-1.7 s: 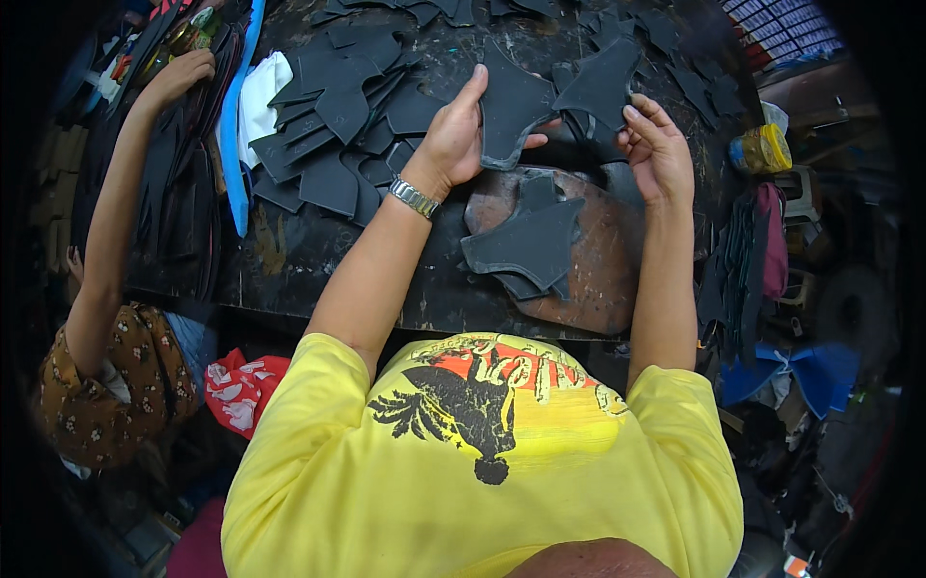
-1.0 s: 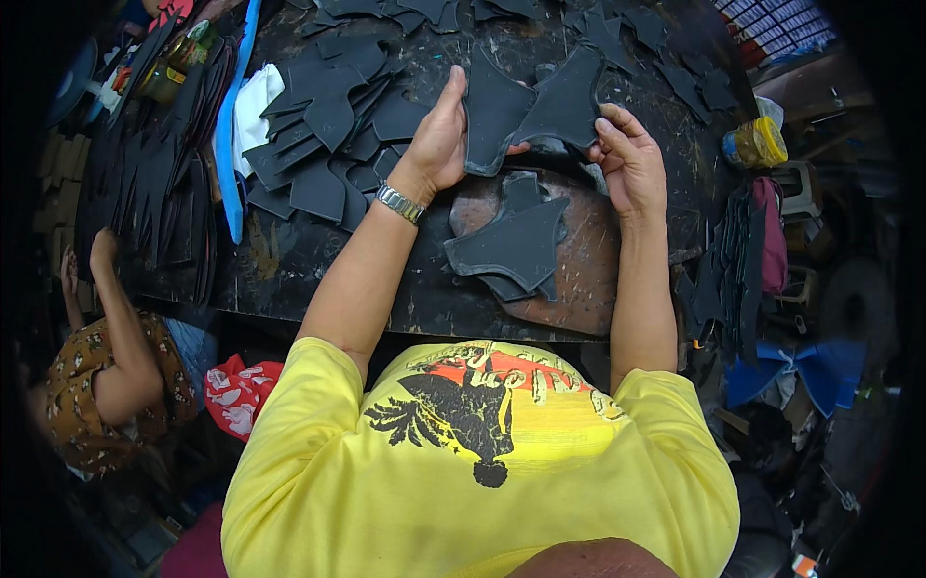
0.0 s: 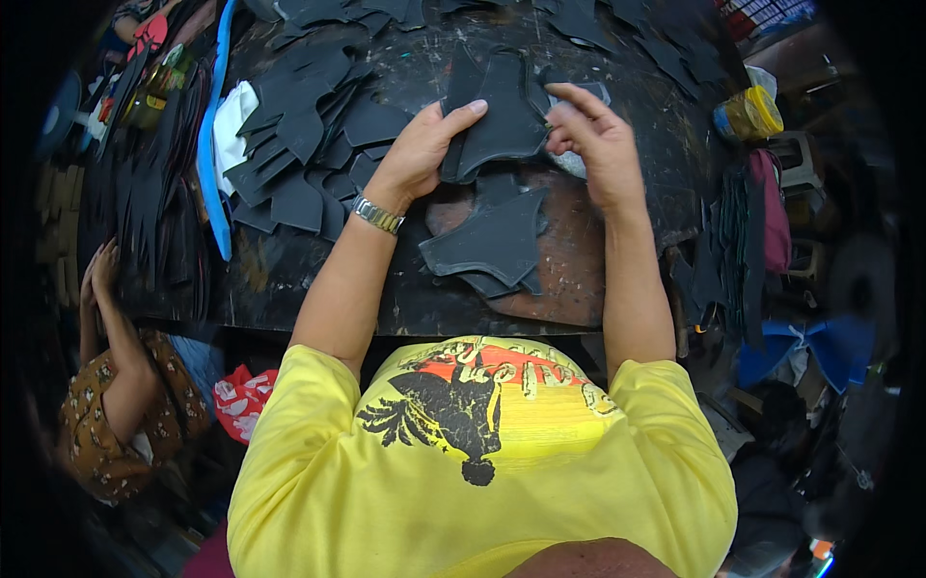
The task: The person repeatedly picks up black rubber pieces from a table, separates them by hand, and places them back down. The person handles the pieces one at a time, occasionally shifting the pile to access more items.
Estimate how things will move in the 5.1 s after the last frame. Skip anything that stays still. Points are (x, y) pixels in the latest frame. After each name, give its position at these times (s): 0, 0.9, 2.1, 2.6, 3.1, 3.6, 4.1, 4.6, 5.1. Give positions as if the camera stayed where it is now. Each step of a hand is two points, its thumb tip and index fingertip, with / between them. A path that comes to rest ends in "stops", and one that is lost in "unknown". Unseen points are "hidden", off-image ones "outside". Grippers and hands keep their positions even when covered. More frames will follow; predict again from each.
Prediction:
black rubber piece: (466, 116) (670, 108) (669, 118) stops
black rubber piece: (502, 118) (673, 106) (672, 116) stops
black rubber piece: hidden (576, 115) (576, 115) (576, 115) (576, 115) (576, 115) (576, 115) (576, 115) (558, 108)
left hand: (483, 105)/(495, 111) (448, 92)/(453, 77) (464, 107)/(468, 93) (474, 110)/(479, 95) (477, 201)/(469, 158) (473, 269)/(469, 211) (479, 269)/(480, 216) (486, 214)/(486, 166) (524, 98)/(528, 73)
right hand: (551, 115)/(546, 92) (675, 122)/(682, 115) (674, 121)/(695, 142) (653, 151)/(672, 131) (570, 233)/(583, 184) (525, 265)/(540, 208) (565, 216)/(589, 170) (600, 131)/(614, 96) (578, 130)/(610, 96)

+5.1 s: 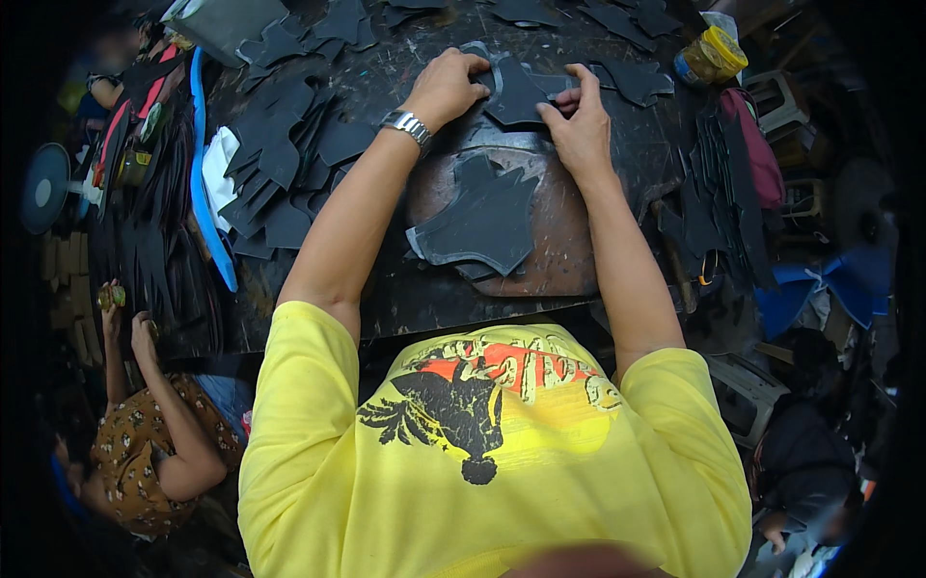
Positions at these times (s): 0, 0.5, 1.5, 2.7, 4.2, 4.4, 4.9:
black rubber piece: (518, 92) (584, 75) (577, 70) hidden hidden hidden hidden
black rubber piece: hidden hidden hidden hidden (466, 70) (465, 75) (472, 99)
black rubber piece: hidden hidden (440, 35) hidden (421, 76) (409, 83) (420, 97)
left hand: (484, 90)/(483, 66) (485, 90)/(488, 71) (405, 38)/(408, 32) (447, 51)/(412, 17) (438, 93)/(452, 94) (426, 95)/(438, 95) (443, 108)/(448, 100)
right hand: (540, 109)/(563, 69) (599, 89)/(630, 73) (597, 91)/(626, 69) (706, 238)/(715, 194) (493, 119)/(497, 76) (494, 93)/(500, 64) (500, 124)/(501, 87)

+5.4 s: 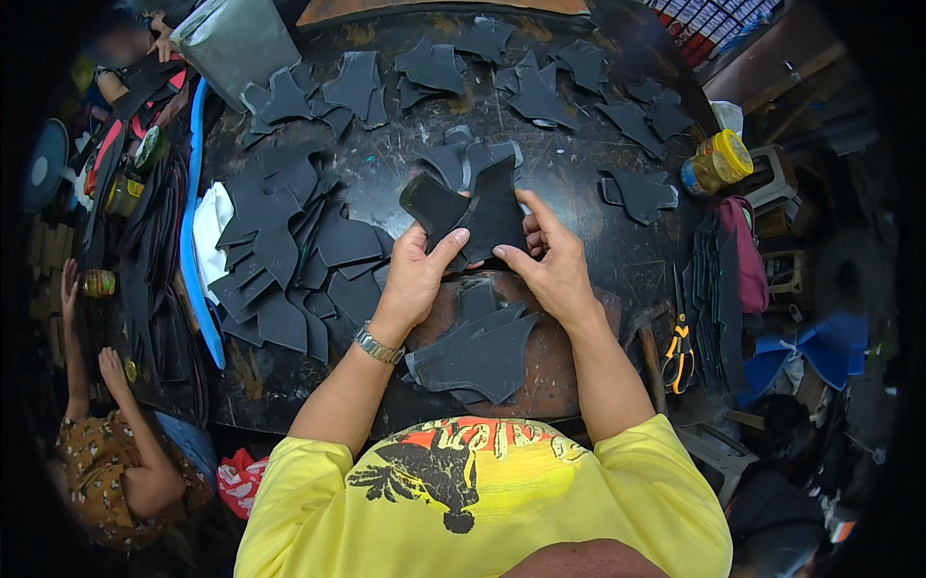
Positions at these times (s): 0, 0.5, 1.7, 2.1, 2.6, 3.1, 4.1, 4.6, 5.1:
black rubber piece: (493, 214) (497, 217) (495, 210) (494, 207) (554, 112) hidden hidden hidden hidden
black rubber piece: (437, 211) (438, 211) (431, 203) (432, 204) (456, 215) (454, 216) (450, 215) stops
right hand: (500, 255)/(517, 195) (510, 241)/(524, 197) (536, 119)/(541, 93) (489, 158)/(481, 125) (556, 76)/(557, 53) (512, 57)/(499, 46) (496, 66)/(488, 47) (505, 76)/(495, 50) (480, 219)/(456, 187)

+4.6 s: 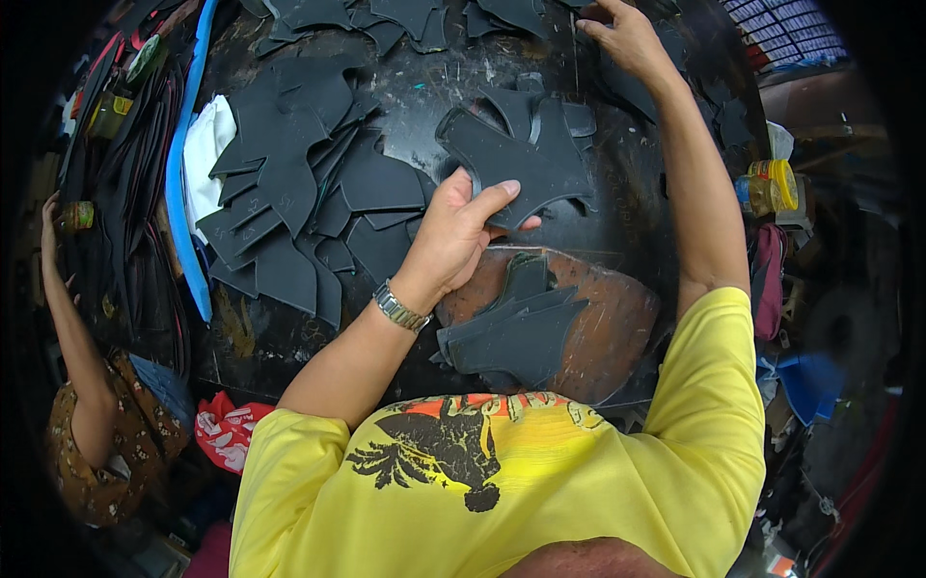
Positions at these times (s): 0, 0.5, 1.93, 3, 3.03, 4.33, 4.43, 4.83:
black rubber piece: (506, 166) (506, 165) (509, 171) (509, 178) (510, 178) (533, 158) (580, 159) (640, 292)
black rubber piece: hidden (524, 170) outside outside outside hidden hidden hidden
left hand: (514, 182)/(510, 173) (518, 182)/(522, 163) (504, 181)/(514, 181) (501, 183)/(516, 178) (501, 185)/(516, 180) (531, 177)/(530, 141) (528, 163)/(524, 120) (501, 293)/(488, 226)
right hand: (586, 31)/(580, 1) (541, 184)/(516, 139) outside (573, 3)/outside (571, 5)/outside (573, 164)/(557, 131) (615, 167)/(604, 133) (660, 305)/(685, 281)

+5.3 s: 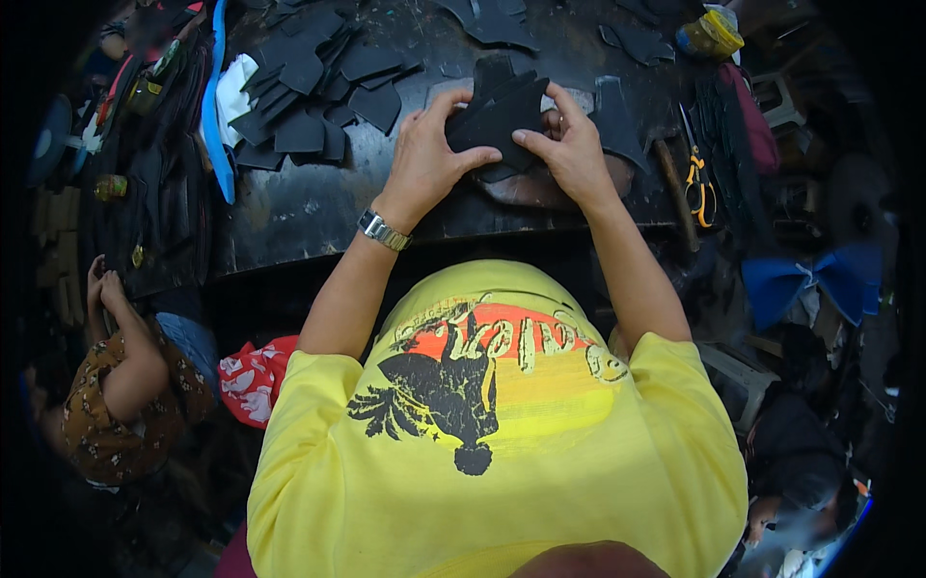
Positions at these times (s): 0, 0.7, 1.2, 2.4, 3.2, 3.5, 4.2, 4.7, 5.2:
stack of black rubber pieces: (496, 118) outside (451, 20) (456, 17) (474, 17) (463, 16) (440, 10) (436, 10) (426, 2)
small bunch of black rubber pieces: hidden hidden hidden hidden hidden (517, 24) (547, 7) (531, 10) (502, 36)
left hand: (492, 156)/(466, 95) outside (428, 25)/(465, 21) (439, 31)/(463, 31) (445, 26)/(473, 25) (440, 19)/(469, 16) (434, 21)/(454, 20) (436, 25)/(452, 27) (443, 21)/(443, 16)
right hand: (517, 137)/(535, 87) outside (468, 28)/(475, 11) (480, 22)/(487, 10) (514, 11)/(525, 2) (534, 6)/(546, 2) (565, 15)/(572, 10) (544, 13)/(556, 5) (511, 11)/(517, 3)

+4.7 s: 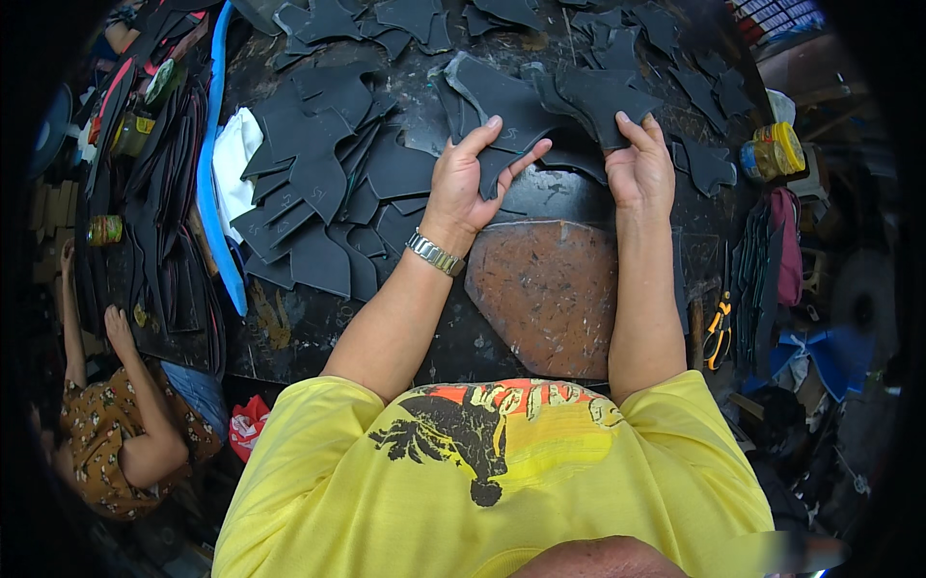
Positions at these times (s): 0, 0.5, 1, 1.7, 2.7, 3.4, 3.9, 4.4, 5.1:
stack of black rubber pieces: (499, 113) (488, 101) (441, 110) (482, 111) (510, 116) (514, 109) (516, 114) (515, 127) (558, 153)
small bunch of black rubber pieces: (602, 101) (567, 144) (651, 125) (621, 133) (593, 118) (639, 94) (621, 107) (606, 131) (576, 290)
left hand: (491, 119)/(510, 123) (502, 120)/(502, 107) (442, 99)/(457, 79) (434, 98)/(500, 80) (533, 136)/(529, 115) (535, 144)/(522, 116) (536, 146)/(526, 121) (501, 112)/(529, 111) (539, 132)/(559, 129)
right hand: (618, 115)/(631, 96) (585, 115)/(593, 98) (671, 111)/(680, 105) (640, 113)/(662, 93) (624, 107)/(636, 101) (668, 112)/(673, 105) (652, 108)/(653, 98) (627, 114)/(655, 87) (616, 214)/(654, 163)

